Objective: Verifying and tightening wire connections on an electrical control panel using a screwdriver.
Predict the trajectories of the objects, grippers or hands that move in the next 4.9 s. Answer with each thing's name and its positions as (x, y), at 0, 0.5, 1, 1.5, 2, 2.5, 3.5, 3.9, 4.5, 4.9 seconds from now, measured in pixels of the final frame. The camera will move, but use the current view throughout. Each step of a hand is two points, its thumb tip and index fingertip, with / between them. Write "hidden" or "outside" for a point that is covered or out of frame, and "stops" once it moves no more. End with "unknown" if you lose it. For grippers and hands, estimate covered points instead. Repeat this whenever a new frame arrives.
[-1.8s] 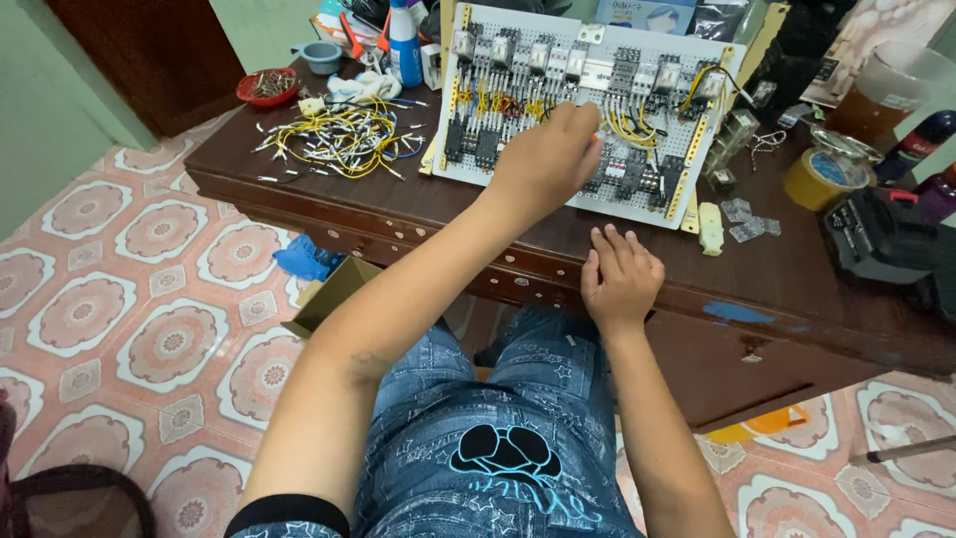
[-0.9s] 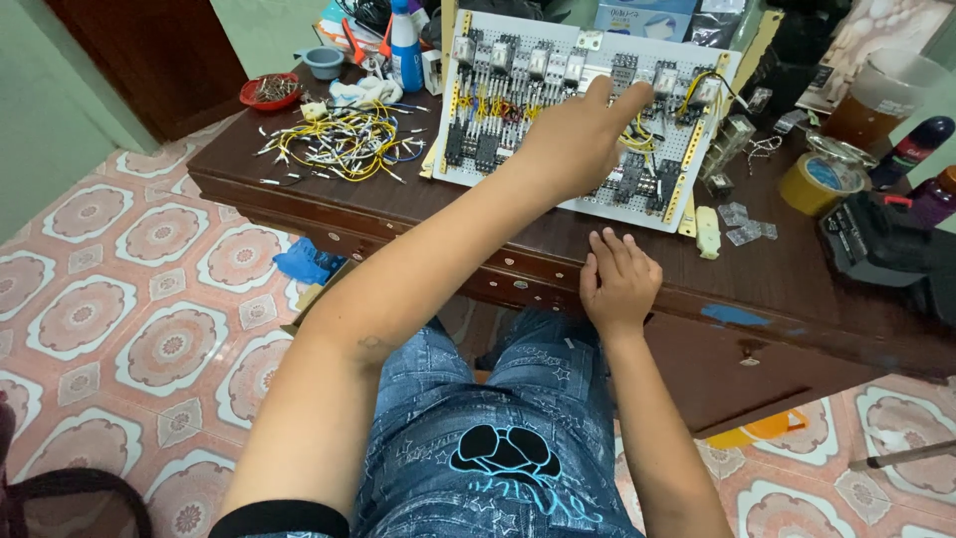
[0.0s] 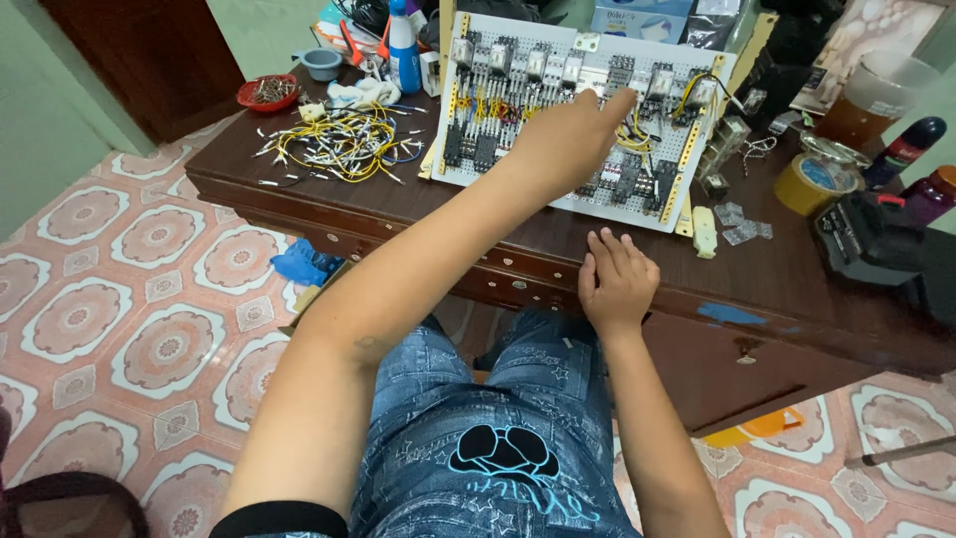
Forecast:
left hand: (594, 138)/(623, 101) (594, 147)/(622, 127) (596, 145)/(618, 130) (598, 153)/(621, 129) (586, 153)/(661, 121) (620, 161)/(626, 117) (614, 141)/(662, 91) (583, 141)/(637, 119) (606, 134)/(627, 106) (568, 136)/(626, 142)

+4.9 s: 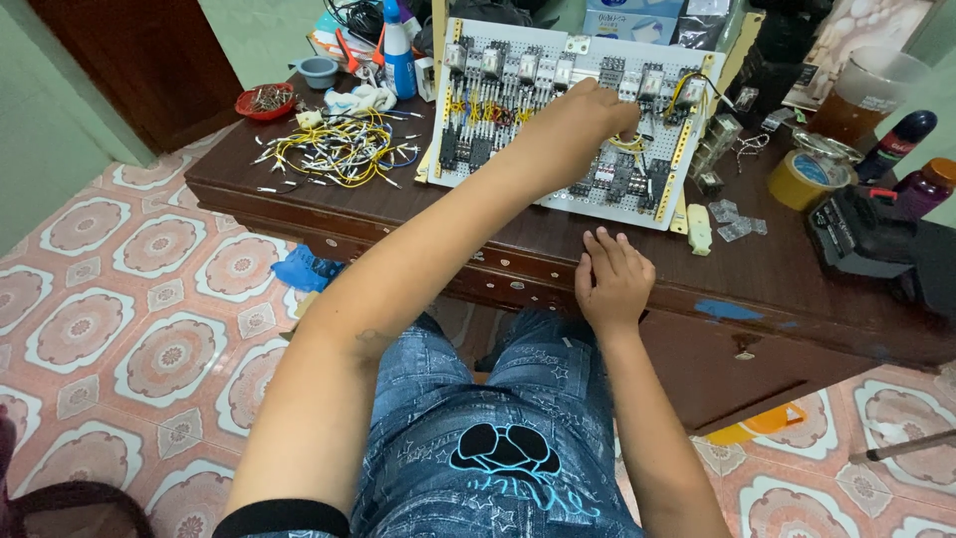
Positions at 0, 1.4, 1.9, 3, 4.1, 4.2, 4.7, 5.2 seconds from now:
left hand: (562, 135)/(619, 139) (587, 145)/(631, 107) (628, 168)/(630, 145) (622, 138)/(627, 138) (617, 136)/(647, 99) (620, 143)/(671, 110) (646, 138)/(644, 108) (622, 144)/(663, 107)

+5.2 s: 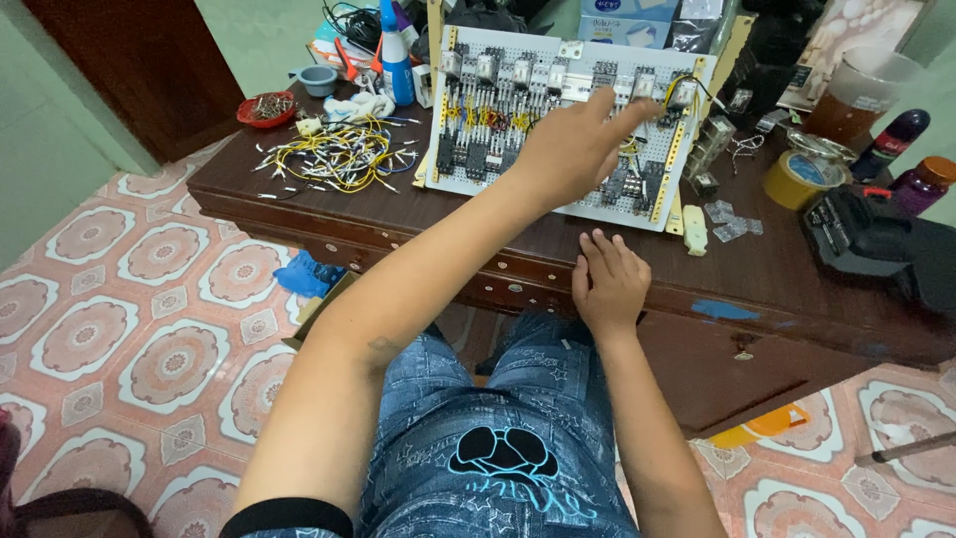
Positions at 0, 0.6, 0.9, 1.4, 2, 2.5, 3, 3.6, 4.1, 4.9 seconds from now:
orange and blue screwdriver: hidden hidden hidden hidden hidden hidden hidden hidden (541, 209) (411, 327)
left hand: (614, 146)/(653, 110) (608, 145)/(630, 110) (610, 141)/(620, 116) (595, 147)/(626, 119) (556, 154)/(614, 143) (599, 153)/(617, 158) (584, 156)/(648, 140) (598, 153)/(634, 141) (538, 202)/(523, 195) (392, 336)/(400, 333)
right hand: (583, 257)/(582, 239) (585, 257)/(584, 238) (582, 255)/(581, 238) (582, 255)/(581, 238) (582, 258)/(582, 239) (583, 256)/(581, 239) (583, 259)/(582, 239) (582, 259)/(581, 239) (580, 258)/(581, 238) (616, 201)/(628, 183)

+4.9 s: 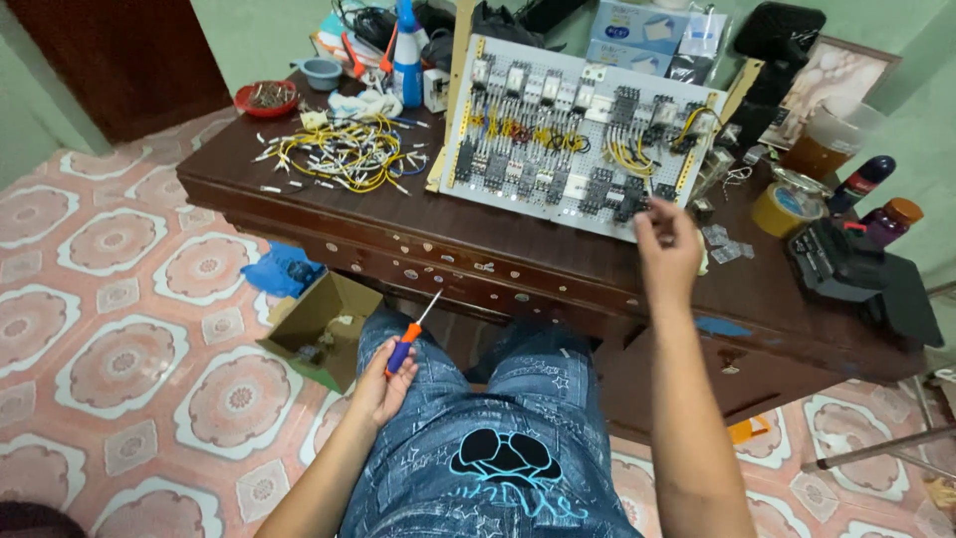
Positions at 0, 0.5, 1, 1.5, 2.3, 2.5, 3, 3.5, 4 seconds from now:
orange and blue screwdriver: (412, 332) (409, 333) (403, 334) (416, 335) (418, 334) (422, 335) (415, 330) (433, 347) (502, 213)
left hand: (393, 341)/(400, 338) (393, 344)/(398, 341) (393, 345)/(396, 342) (408, 350)/(408, 343) (411, 351)/(410, 332) (413, 358)/(414, 331) (405, 353)/(409, 333) (416, 363)/(420, 341) (485, 216)/(471, 185)
right hand: (637, 218)/(649, 201) (632, 173)/(647, 149) (648, 163)/(647, 159) (610, 208)/(616, 209) (592, 242)/(601, 257) (593, 242)/(601, 260) (590, 245)/(594, 265) (587, 243)/(593, 264) (606, 205)/(621, 209)

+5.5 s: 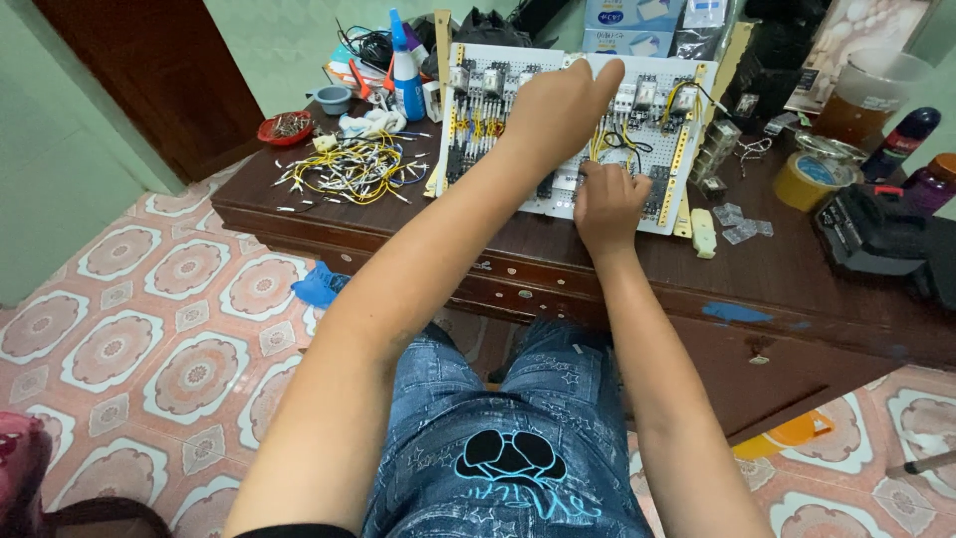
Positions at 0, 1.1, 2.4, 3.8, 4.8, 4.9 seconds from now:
orange and blue screwdriver: hidden hidden hidden hidden (416, 263) (380, 267)
short yellow wire with white ends: (593, 152) (591, 154) (591, 159) (586, 177) (558, 228) (494, 221)
left hand: (577, 98)/(599, 82) (621, 93)/(620, 52) (607, 64)/(588, 59) (616, 79)/(642, 47) (383, 237)/(393, 235) (341, 247)/(358, 251)
right hand: (600, 181)/(585, 168) (599, 172)/(594, 172) (593, 167)/(597, 164) (594, 172)/(595, 179) (539, 188)/(544, 197) (464, 177)/(472, 179)

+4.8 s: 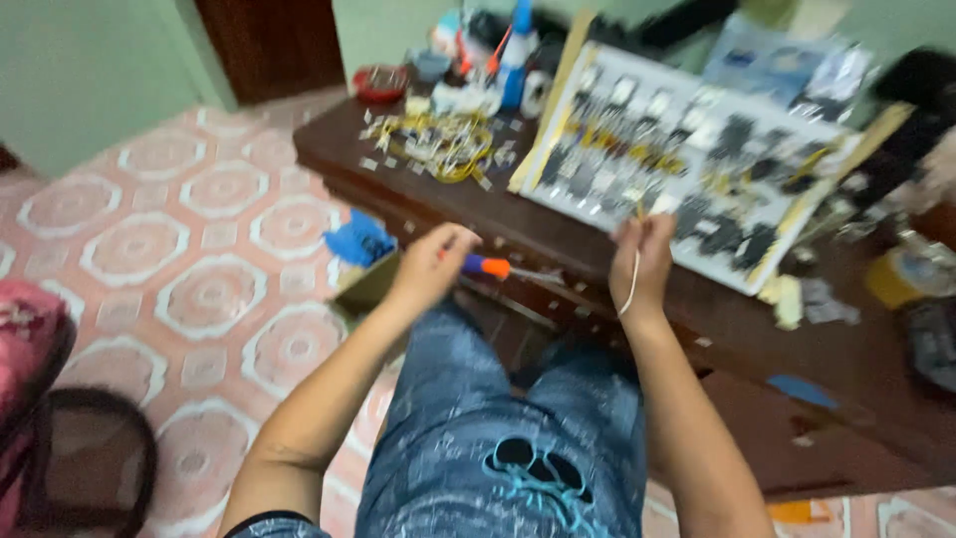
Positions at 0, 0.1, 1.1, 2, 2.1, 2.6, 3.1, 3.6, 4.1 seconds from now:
orange and blue screwdriver: (494, 267) (457, 263) (533, 227) (750, 136) (742, 136) hidden hidden hidden hidden
short yellow wire with white ends: (636, 262) (570, 240) hidden hidden hidden hidden hidden hidden hidden
left hand: (470, 235)/(476, 234) (424, 235)/(437, 243) (504, 253)/(502, 229) (713, 140)/(746, 128) (706, 138)/(741, 125) (689, 142)/(736, 137) (758, 121)/(758, 82) (752, 123)/(830, 76) (782, 132)/(742, 138)
right hand: (633, 221)/(633, 230) (559, 193)/(564, 196) (689, 196)/(686, 186) (723, 210)/(726, 201) (720, 206)/(722, 202) (711, 213)/(709, 208) stops

